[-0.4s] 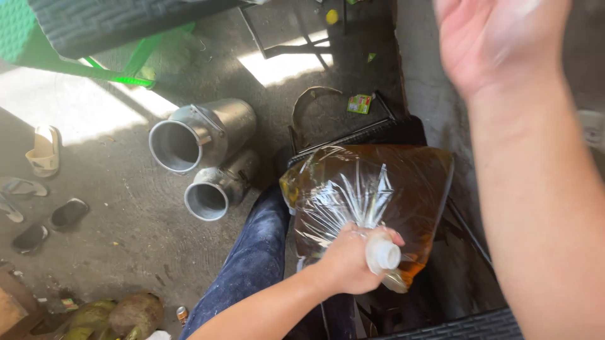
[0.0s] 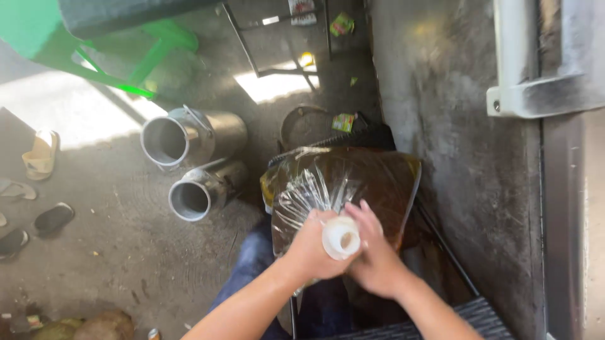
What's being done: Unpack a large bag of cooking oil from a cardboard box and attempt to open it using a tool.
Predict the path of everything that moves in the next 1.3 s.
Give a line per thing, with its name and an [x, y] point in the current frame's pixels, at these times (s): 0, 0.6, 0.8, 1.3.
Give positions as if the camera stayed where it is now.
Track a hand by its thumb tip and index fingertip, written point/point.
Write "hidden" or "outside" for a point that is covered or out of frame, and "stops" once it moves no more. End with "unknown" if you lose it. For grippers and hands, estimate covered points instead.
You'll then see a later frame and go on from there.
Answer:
large clear plastic bag of cooking oil: [340, 208] [323, 236] [321, 254] [333, 265]
left hand: [363, 245]/[351, 242] [383, 302]/[388, 287] [389, 309]/[394, 293] outside/[361, 292]
right hand: [346, 248]/[345, 209] [330, 239]/[326, 213] [331, 215]/[327, 190] [369, 255]/[365, 239]

